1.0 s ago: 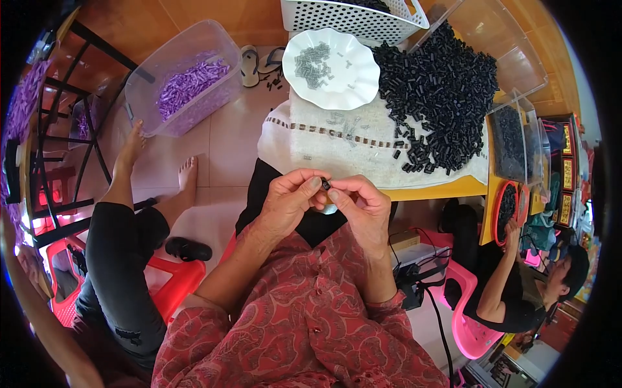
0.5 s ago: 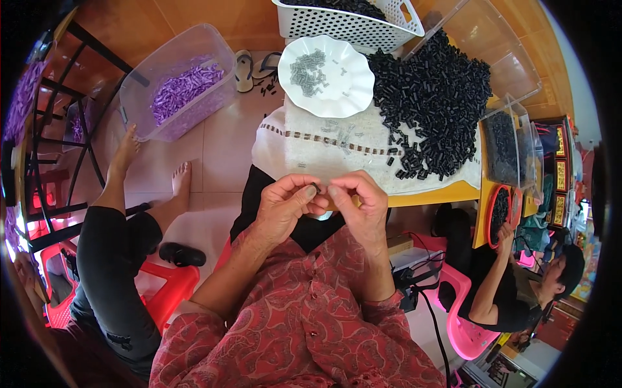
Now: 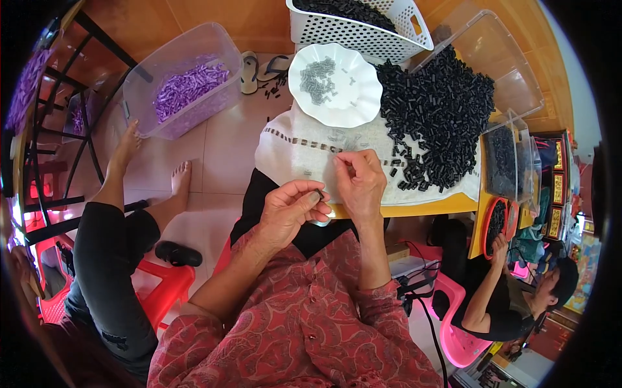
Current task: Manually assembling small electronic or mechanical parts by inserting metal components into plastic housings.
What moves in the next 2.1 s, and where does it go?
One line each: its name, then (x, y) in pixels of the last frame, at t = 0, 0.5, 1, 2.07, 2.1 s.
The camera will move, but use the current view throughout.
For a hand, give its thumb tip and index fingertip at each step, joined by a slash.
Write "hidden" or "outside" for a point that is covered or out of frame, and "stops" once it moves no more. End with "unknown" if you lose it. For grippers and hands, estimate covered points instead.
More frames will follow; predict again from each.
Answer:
tiny metal spring: hidden (331, 148) (322, 195) hidden hidden
left hand: (312, 195)/(321, 185) (312, 196)/(321, 180) (304, 190)/(313, 176) (310, 195)/(319, 182) (308, 195)/(317, 182)
right hand: (341, 161)/(343, 159) (335, 155)/(339, 155) (332, 198)/(336, 198) (328, 202)/(331, 202) (325, 202)/(328, 203)

